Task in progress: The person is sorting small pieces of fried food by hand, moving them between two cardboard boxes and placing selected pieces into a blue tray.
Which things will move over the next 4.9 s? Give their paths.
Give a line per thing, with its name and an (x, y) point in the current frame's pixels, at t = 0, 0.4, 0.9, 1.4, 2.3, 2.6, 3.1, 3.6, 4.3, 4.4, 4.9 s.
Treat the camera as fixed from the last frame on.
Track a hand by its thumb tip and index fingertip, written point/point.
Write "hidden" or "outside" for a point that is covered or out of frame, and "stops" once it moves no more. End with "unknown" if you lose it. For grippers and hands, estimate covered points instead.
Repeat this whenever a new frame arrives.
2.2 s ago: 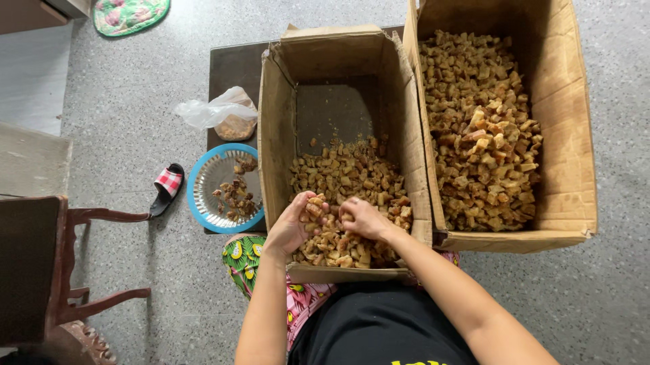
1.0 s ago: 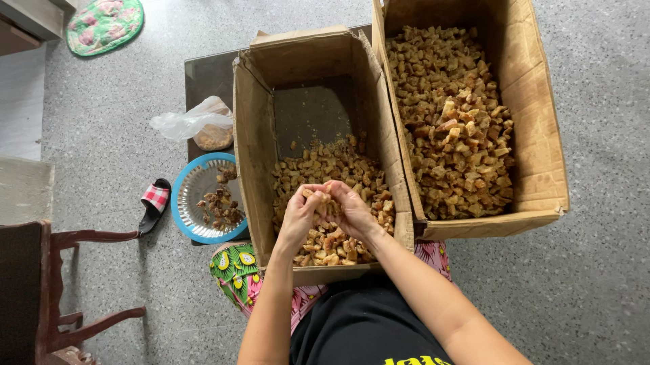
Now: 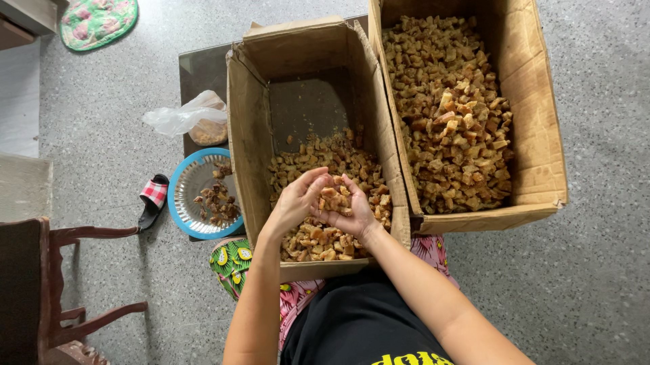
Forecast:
handful of fried food pieces: (334, 198) (334, 198) (346, 184) (351, 180) (467, 71) hidden hidden hidden hidden hidden hidden
handful of fried food pieces: hidden hidden hidden hidden hidden hidden hidden hidden (369, 187) (369, 184) (351, 188)
left hand: (323, 179)/(326, 168) (319, 172)/(324, 163) (299, 195)/(300, 187) (327, 189)/(338, 189) (307, 203)/(303, 192) (363, 201)/(358, 178) (354, 214)/(363, 196) (288, 209)/(289, 192) (337, 192)/(325, 174) (335, 196)/(322, 183) (316, 191)/(319, 191)
right hand: (345, 176)/(323, 180) (348, 174)/(326, 177) (361, 160)/(341, 162) (368, 159)/(345, 157) (491, 41)/(472, 53) (446, 71)/(453, 63) (362, 185)/(359, 178) (349, 172)/(350, 160) (378, 174)/(365, 174) (380, 171)/(363, 169) (365, 173)/(345, 173)

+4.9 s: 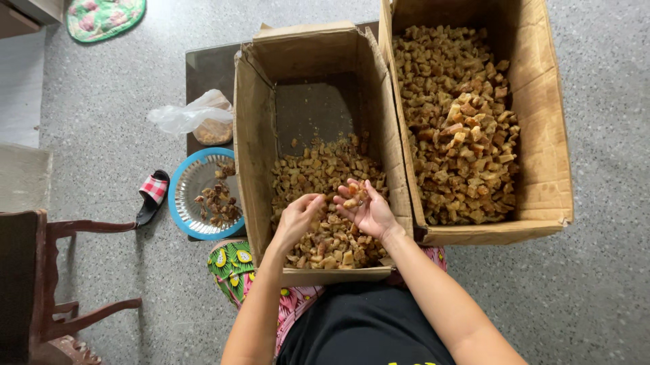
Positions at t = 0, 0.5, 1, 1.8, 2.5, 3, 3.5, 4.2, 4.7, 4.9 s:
handful of fried food pieces: (354, 196) (359, 205) (359, 203) (355, 199) (356, 201) (458, 86) hidden hidden hidden hidden
left hand: (319, 198)/(322, 198) (342, 189)/(346, 184) (341, 203)/(343, 195) (334, 189)/(338, 181) (308, 203)/(312, 193) (318, 241)/(294, 213) (343, 250)/(319, 218) (361, 181)/(367, 191) (334, 193)/(323, 178) (345, 228)/(329, 207)
right hand: (369, 181)/(349, 180) (377, 178)/(345, 182) (382, 181)/(347, 183) (378, 175)/(346, 173) (378, 175)/(350, 176) (506, 64)/(465, 70) (349, 162)/(347, 155) (369, 174)/(341, 175) (374, 173)/(353, 175) (381, 176)/(354, 173)

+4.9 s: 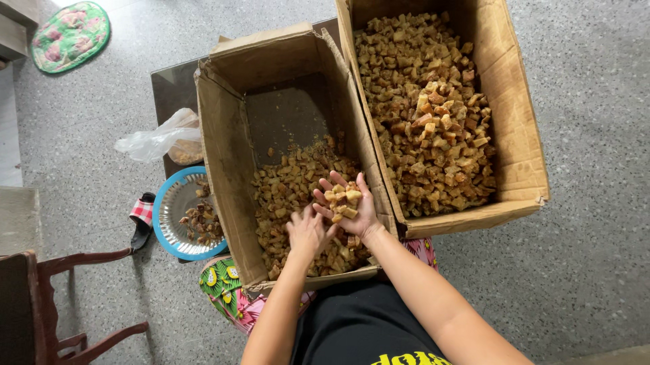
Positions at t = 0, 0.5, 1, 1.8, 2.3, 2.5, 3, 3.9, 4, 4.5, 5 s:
handful of fried food pieces: (343, 200) (336, 204) (339, 199) (342, 195) (339, 198) (340, 198) (333, 199) (415, 119) (435, 69) hidden hidden
left hand: (334, 230)/(316, 210) (296, 205)/(300, 199) (285, 183)/(281, 176) (317, 234)/(304, 217) (335, 209)/(335, 186) (332, 200)/(336, 179) (296, 185)/(312, 171) (280, 219)/(280, 213) (278, 219)/(278, 212) (293, 200)/(293, 191) (318, 215)/(300, 201)
right hand: (361, 175)/(334, 174) (347, 178)/(322, 177) (351, 177)/(336, 179) (357, 174)/(340, 171) (351, 176)/(328, 173) (352, 175)/(327, 172) (349, 176)/(326, 178) (440, 95)/(419, 100) (471, 47)/(441, 54) (383, 115)/(382, 126) (314, 186)/(317, 166)

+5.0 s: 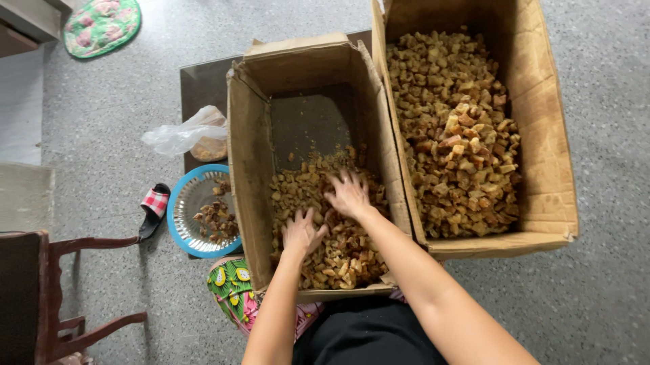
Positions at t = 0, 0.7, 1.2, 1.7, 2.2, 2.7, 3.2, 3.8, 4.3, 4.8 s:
handful of fried food pieces: hidden hidden (331, 206) (347, 204) (344, 216) (350, 213) (349, 210) (343, 226) (345, 219) (346, 213)
left hand: (329, 225)/(312, 209) (329, 259)/(297, 220) (330, 211)/(331, 203) (318, 216)/(312, 204) (330, 218)/(343, 199) (343, 199)/(348, 185) (360, 224)/(349, 214) (334, 217)/(327, 203) (321, 203)/(322, 196) (329, 216)/(333, 201)
right hand: (328, 196)/(332, 176) (340, 232)/(349, 190) (329, 214)/(328, 203) (372, 184)/(343, 185) (368, 186)/(332, 191) (365, 183)/(339, 198) (357, 190)/(340, 187) (337, 209)/(330, 207) (345, 203)/(332, 197) (362, 186)/(335, 188)

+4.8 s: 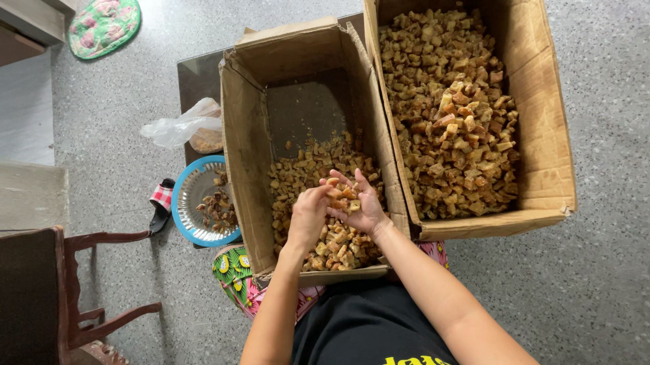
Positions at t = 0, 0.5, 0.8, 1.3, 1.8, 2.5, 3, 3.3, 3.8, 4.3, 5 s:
handful of fried food pieces: (343, 196) (339, 198) (344, 202) (442, 106) hidden hidden hidden hidden hidden hidden hidden
handful of fried food pieces: hidden hidden hidden hidden hidden (321, 206) (339, 202) (342, 207) (343, 210) (340, 210) (348, 201)
left hand: (326, 199)/(330, 185) (322, 191)/(322, 178) (298, 200)/(297, 190) (303, 210)/(301, 202) (373, 220)/(358, 187) (305, 189)/(322, 191) (304, 200)/(307, 181) (326, 215)/(350, 198) (338, 210)/(339, 200) (334, 197)/(331, 195) (329, 207)/(329, 201)
right hand: (358, 169)/(332, 172) (356, 172)/(324, 178) (349, 176)/(333, 179) (438, 78)/(439, 71) (360, 145)/(368, 121) (350, 171)/(328, 177) (362, 170)/(329, 175) (362, 173)/(322, 183) (353, 177)/(323, 196) (344, 182)/(323, 190) (360, 173)/(329, 179)

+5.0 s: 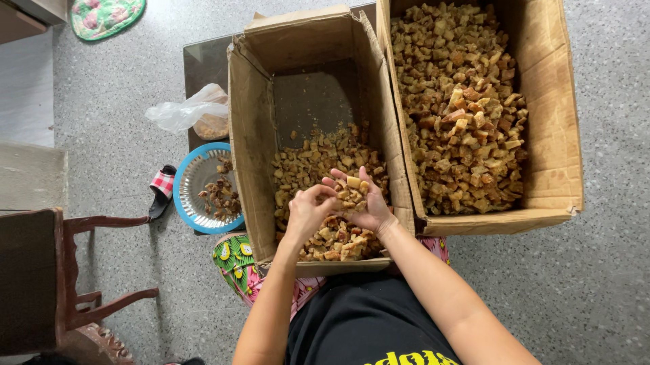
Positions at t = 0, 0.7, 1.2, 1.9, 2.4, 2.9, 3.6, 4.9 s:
handful of fried food pieces: (351, 194) (351, 191) (348, 190) (348, 184) (352, 184) (351, 183) (355, 189) (440, 151)
left hand: (332, 200)/(332, 194) (344, 199)/(346, 190) (333, 200)/(332, 186) (344, 209)/(347, 199) (317, 202)/(316, 200) (343, 196)/(335, 185) (350, 191)/(353, 181) (282, 200)/(282, 196)
right hand: (365, 166)/(333, 171) (362, 167)/(325, 172) (360, 167)/(341, 166) (364, 167)/(335, 164) (368, 161)/(342, 159) (363, 164)/(343, 161) (367, 166)/(337, 163) (458, 125)/(430, 136)

